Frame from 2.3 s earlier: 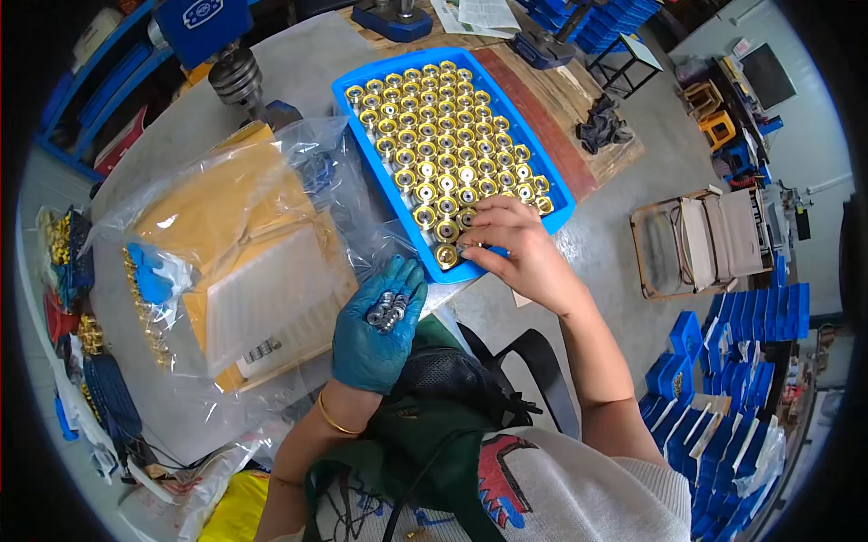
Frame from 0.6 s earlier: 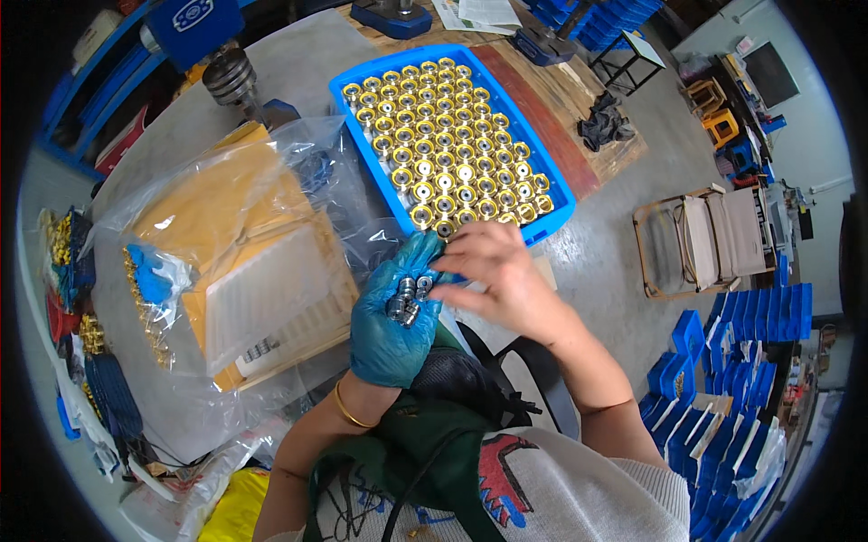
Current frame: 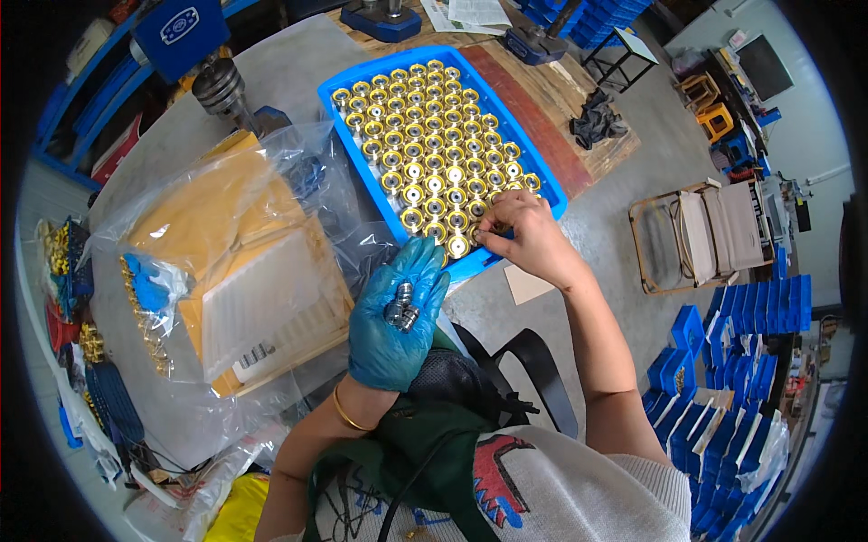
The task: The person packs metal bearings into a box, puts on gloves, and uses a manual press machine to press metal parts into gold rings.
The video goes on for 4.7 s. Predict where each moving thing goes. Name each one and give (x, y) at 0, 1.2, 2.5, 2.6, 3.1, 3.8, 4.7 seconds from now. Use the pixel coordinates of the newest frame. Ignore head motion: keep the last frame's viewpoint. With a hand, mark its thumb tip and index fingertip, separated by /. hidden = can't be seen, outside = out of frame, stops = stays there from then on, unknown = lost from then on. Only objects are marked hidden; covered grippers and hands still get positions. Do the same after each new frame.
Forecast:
handful of steel bearings: (401, 308) (415, 314) (443, 299) (442, 299) (448, 309) (443, 308) (389, 326)
small steel bearing: hidden hidden (458, 290) (457, 290) (455, 293) (534, 204) (531, 197)
left hand: (401, 276)/(414, 242) (398, 288)/(417, 273) (426, 285)/(445, 254) (426, 284)/(445, 253) (447, 296)/(454, 261) (426, 277)/(457, 259) (369, 305)/(401, 277)
right hand: (488, 240)/(491, 230) (491, 247)/(491, 230) (523, 218)/(526, 210) (520, 220)/(523, 210) (466, 303)/(464, 283) (538, 215)/(540, 203) (539, 197)/(540, 189)

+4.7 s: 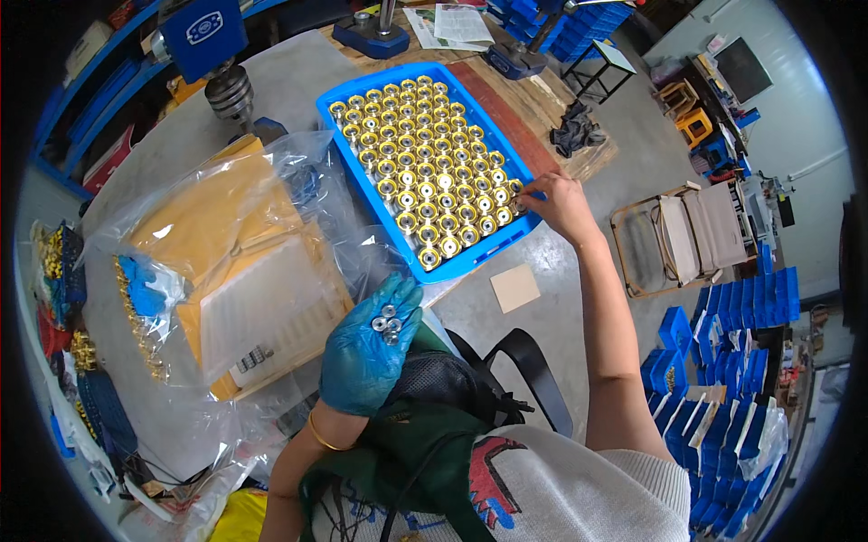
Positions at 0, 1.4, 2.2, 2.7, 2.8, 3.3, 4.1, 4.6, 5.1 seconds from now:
translucent ribbed plastic lid: (260, 305) (227, 253) (243, 271) (249, 264) (257, 284) (255, 278) (249, 288) (269, 291) (263, 288)
handful of steel bearings: (388, 324) (256, 348) (226, 335) (223, 338) (228, 341) (245, 341) (254, 344) (270, 333) (274, 338)
left hand: (368, 303)/(397, 278) (228, 341)/(242, 314) (234, 328)/(223, 302) (209, 336)/(215, 311) (220, 337)/(222, 315) (243, 330)/(237, 311) (253, 332)/(241, 317) (287, 359)/(277, 351) (254, 332)/(250, 330)
right hand: (524, 202)/(525, 195) (252, 329)/(240, 311) (263, 334)/(255, 316) (286, 347)/(285, 335) (267, 335)/(268, 325) (243, 334)/(237, 320) (259, 350)/(252, 335) (275, 333)/(268, 316) (290, 358)/(289, 354)

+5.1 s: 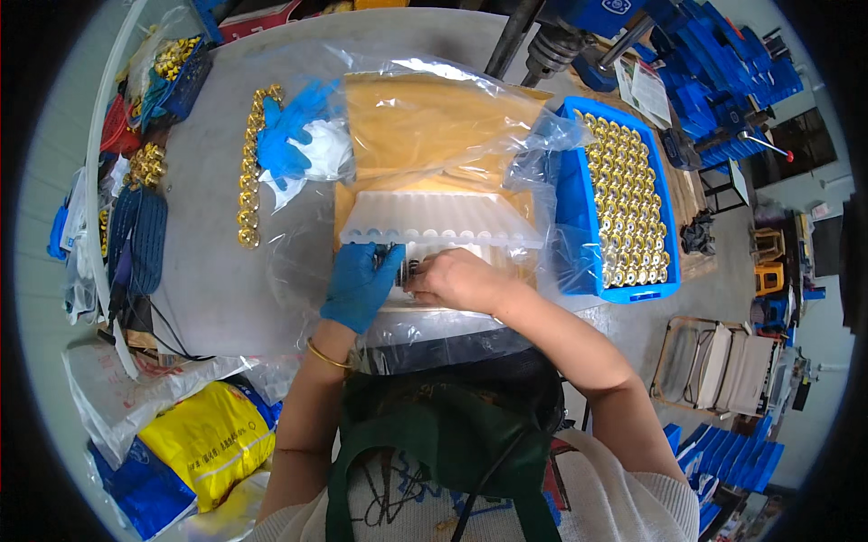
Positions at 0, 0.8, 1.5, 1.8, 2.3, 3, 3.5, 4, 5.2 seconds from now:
translucent ribbed plastic lid: (439, 220) (432, 251) stops
dark teal rubber glove: hidden hidden hidden hidden (449, 251) (466, 234) (481, 246) (467, 206) (499, 239)
left hand: (400, 253)/(391, 249) (348, 266)/(340, 241) (397, 299)/(390, 247) (394, 251)/(428, 213) (480, 218)/(506, 204) (477, 277)/(513, 220) (507, 269)/(511, 219) (474, 214)/(495, 192) (455, 243)/(525, 194)
right hand: (421, 296)/(418, 292) (464, 272)/(457, 263) (473, 337)/(459, 288) (478, 330)/(471, 293) (456, 335)/(455, 327) (486, 298)/(502, 277) (528, 266)/(529, 258) (525, 246)/(543, 217) (571, 220)/(569, 224)

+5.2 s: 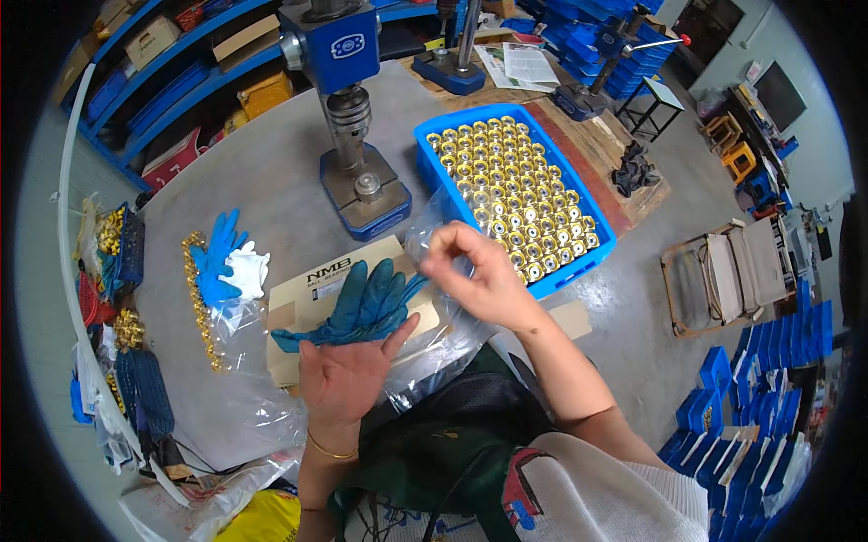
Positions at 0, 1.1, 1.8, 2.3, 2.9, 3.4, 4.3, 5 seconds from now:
NMB cardboard bearing box: (350, 309) (350, 309) (350, 309) (347, 321) (358, 320) (350, 323) (584, 110) (581, 125)
dark teal rubber glove: (359, 309) (382, 319) (429, 311) (272, 405) (375, 386) hidden hidden hidden
left hand: (297, 339)/(353, 268) (326, 350)/(370, 286) (377, 348)/(358, 329) (244, 418)/(235, 396) (285, 375)/(254, 357) (310, 370)/(281, 347) (314, 362)/(306, 338) (527, 305)/(462, 254)
right hand: (431, 255)/(435, 258) (405, 282)/(401, 267) (459, 289)/(433, 271) (361, 324)/(362, 267) (404, 324)/(419, 250) (410, 311)/(423, 288) (603, 136)/(598, 133) (578, 244)/(579, 224)

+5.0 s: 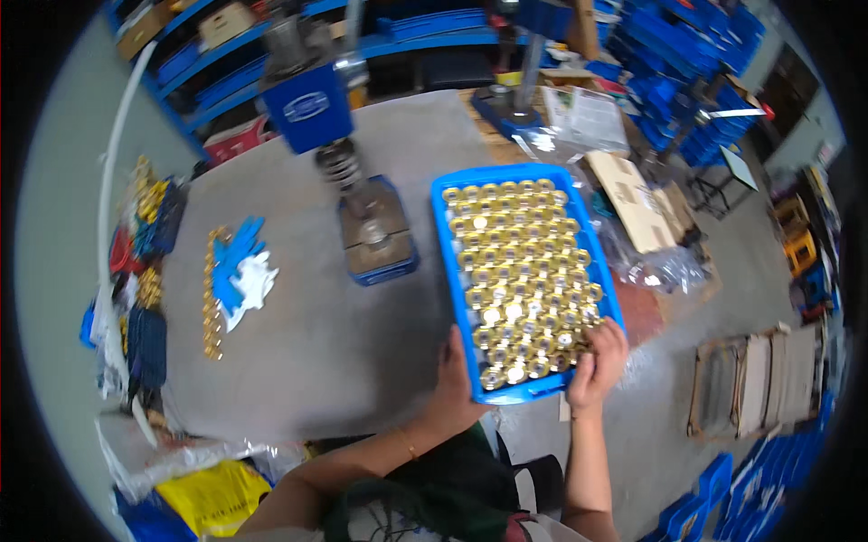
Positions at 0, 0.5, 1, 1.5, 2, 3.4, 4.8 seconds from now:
blue tray of gold rings: (525, 282) (548, 267) (528, 272) stops
bright blue rubber glove: (235, 262) (236, 262) (301, 321) (308, 326) (300, 328) (318, 320) (303, 320)
white cloth glove: (254, 283) (257, 278) (302, 361) (267, 379) (267, 380) (257, 408) (257, 408)
left hand: (509, 397)/(453, 329) (287, 281)/(255, 244) (314, 367)/(300, 336) (335, 369)/(327, 354) (304, 372)/(303, 369) (303, 336)/(311, 316) (311, 335)/(335, 315)
right hand: (583, 351)/(593, 328) (612, 359)/(624, 338) (351, 331)/(348, 313) (323, 354)/(337, 351) (322, 368)/(332, 351) (341, 374)/(332, 363) (296, 369)/(298, 358)

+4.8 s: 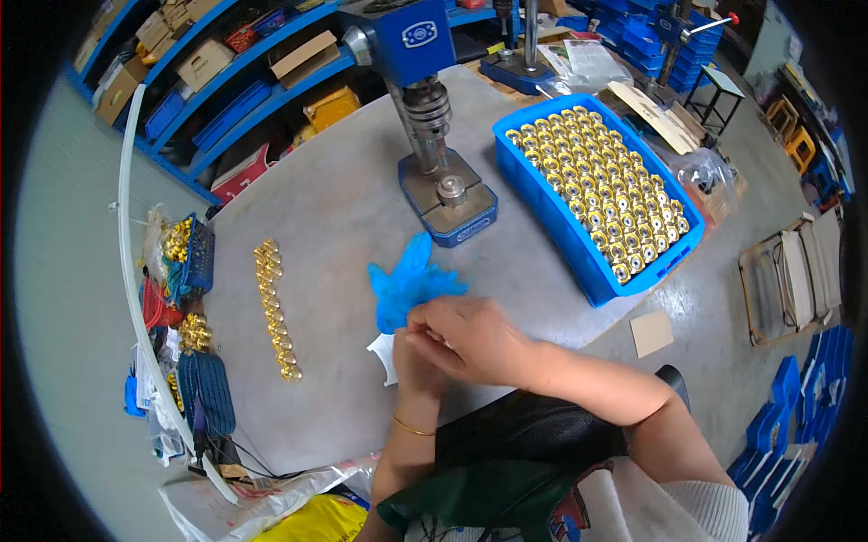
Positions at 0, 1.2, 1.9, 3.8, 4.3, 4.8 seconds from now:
bright blue rubber glove: (407, 287) (395, 298) (394, 289) (299, 333) (331, 281) (389, 295)
left hand: (416, 304)/(433, 280) (365, 298)/(401, 260) (369, 293)/(389, 255) (277, 278)/(190, 251) (280, 244)/(300, 195) (402, 249)/(376, 208)
right hand: (419, 338)/(421, 323) (428, 331)/(428, 311) (444, 282)/(442, 262) (352, 292)/(334, 244) (392, 318)/(373, 284) (406, 300)/(425, 286)

